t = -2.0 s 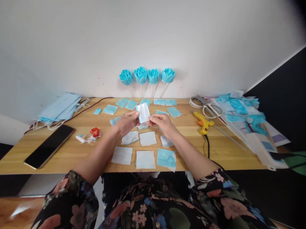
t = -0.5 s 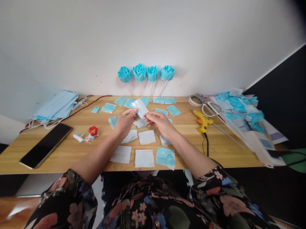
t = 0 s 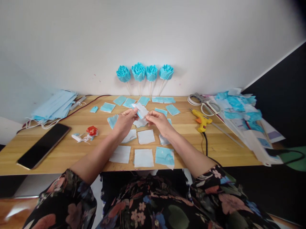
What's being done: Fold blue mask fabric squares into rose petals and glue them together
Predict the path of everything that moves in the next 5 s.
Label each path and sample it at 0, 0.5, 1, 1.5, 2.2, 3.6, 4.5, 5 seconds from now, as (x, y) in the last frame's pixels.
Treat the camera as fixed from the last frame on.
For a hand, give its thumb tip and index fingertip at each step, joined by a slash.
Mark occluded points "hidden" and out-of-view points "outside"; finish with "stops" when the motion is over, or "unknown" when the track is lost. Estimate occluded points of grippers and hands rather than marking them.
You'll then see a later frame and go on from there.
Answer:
white and blue mask fabric square: (141, 111) (142, 115) (147, 120) (153, 111) (148, 111) (148, 111) (150, 108) (143, 118)
left hand: (138, 108)/(138, 115) (142, 112)/(137, 121) (148, 117)/(141, 124) (150, 120)/(148, 121) (145, 118)/(141, 122) (144, 117)/(139, 123) (139, 112)/(140, 110) (141, 111)/(142, 119)
right hand: (145, 116)/(146, 119) (156, 106)/(151, 105) (150, 113)/(146, 106) (159, 105)/(158, 100) (156, 106)/(154, 101) (155, 107)/(154, 100) (160, 104)/(158, 96) (152, 110)/(148, 100)

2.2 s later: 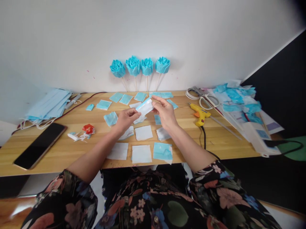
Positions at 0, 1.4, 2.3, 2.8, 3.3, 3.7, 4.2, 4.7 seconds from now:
white and blue mask fabric square: (145, 107) (145, 106) (147, 103) (140, 114) (138, 112) (133, 104) (134, 104) (137, 106)
left hand: (142, 114)/(138, 118) (140, 113)/(136, 119) (135, 108)/(137, 106) (137, 107)/(138, 115) (138, 110)/(136, 112) (131, 103)/(130, 104) (133, 105)/(132, 105) (136, 107)/(134, 108)
right hand: (152, 102)/(151, 96) (152, 102)/(150, 95) (156, 99)/(155, 91) (148, 106)/(144, 95) (156, 97)/(153, 89) (150, 102)/(148, 95) (145, 108)/(143, 106) (154, 102)/(153, 92)

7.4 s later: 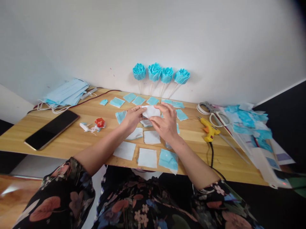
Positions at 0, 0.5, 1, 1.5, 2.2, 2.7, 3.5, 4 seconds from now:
left hand: (148, 107)/(146, 111) (150, 109)/(147, 112) (148, 107)/(144, 111) (146, 106)/(144, 108) (148, 107)/(146, 110) (149, 108)/(147, 111) (150, 108)/(147, 111) (154, 113)/(151, 104)
right hand: (152, 119)/(150, 121) (150, 118)/(151, 117) (150, 121)/(148, 122) (164, 114)/(163, 109) (161, 114)/(161, 115) (161, 113)/(162, 114) (160, 113)/(162, 110) (162, 112)/(163, 105)

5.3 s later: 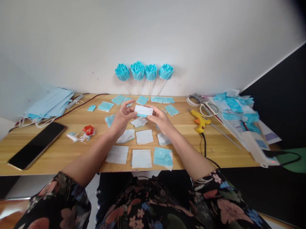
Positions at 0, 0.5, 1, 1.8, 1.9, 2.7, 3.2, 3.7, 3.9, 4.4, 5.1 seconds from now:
white and blue mask fabric square: (143, 111) (146, 106) (143, 108) (142, 110) (142, 110) (142, 113) (146, 119) (147, 122) stops
left hand: (138, 112)/(135, 101) (138, 109)/(140, 104) (140, 110)/(139, 118) (137, 109)/(136, 116) (137, 108)/(138, 113) (141, 113)/(139, 119) (146, 119)/(139, 125) (148, 122)/(138, 127) stops
right hand: (146, 117)/(143, 106) (148, 112)/(147, 103) (145, 114)/(144, 105) (142, 118)/(142, 107) (143, 117)/(143, 107) (149, 109)/(145, 105) (149, 110)/(144, 108) (148, 114)/(143, 108) (147, 115)/(143, 109) (150, 110)/(145, 107) (149, 110)/(146, 102)

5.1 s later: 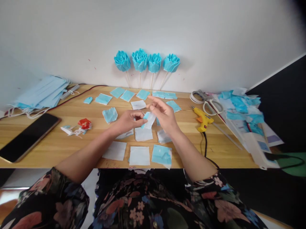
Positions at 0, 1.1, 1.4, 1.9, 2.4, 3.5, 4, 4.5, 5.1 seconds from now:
white and blue mask fabric square: (148, 120) (138, 102) stops
left hand: (148, 120)/(139, 124) (137, 103)/(133, 112) (139, 105)/(134, 112) (138, 105)/(133, 112) (137, 103)/(136, 111) (141, 107)/(138, 114) (143, 108)/(142, 112) (143, 109)/(140, 114) (141, 107)/(138, 114)
right hand: (151, 106)/(147, 97) (148, 113)/(143, 103) (144, 113)/(137, 112) (144, 112)/(141, 114) (144, 112)/(140, 114) (147, 108)/(147, 109) (147, 108)/(147, 109) (150, 105)/(150, 101) (144, 110)/(145, 112)

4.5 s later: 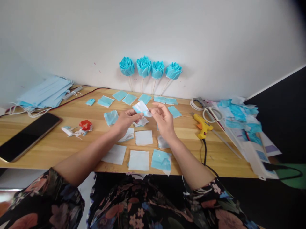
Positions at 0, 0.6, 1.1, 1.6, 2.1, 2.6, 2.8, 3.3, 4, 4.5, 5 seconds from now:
white and blue mask fabric square: (142, 109) (141, 107) (141, 108) (145, 111) (150, 110) (149, 110) (151, 110) (147, 111) (146, 118) (147, 119) (148, 114)
left hand: (144, 114)/(141, 118) (143, 111)/(139, 118) (141, 111)/(137, 118) (146, 117)/(143, 120) (145, 112)/(144, 112) (146, 118)/(141, 120) (147, 117)/(144, 117) (143, 112)/(139, 118) (144, 117)/(141, 120) (146, 118)/(143, 121) (144, 112)/(148, 110)
right hand: (152, 110)/(152, 105) (146, 114)/(147, 116) (149, 113)/(146, 116) (146, 117)/(146, 102) (149, 114)/(147, 110) (148, 114)/(147, 109) (150, 112)/(148, 108) (146, 114)/(144, 106) (151, 112)/(150, 113) (152, 112)/(149, 109) (155, 109)/(153, 111)

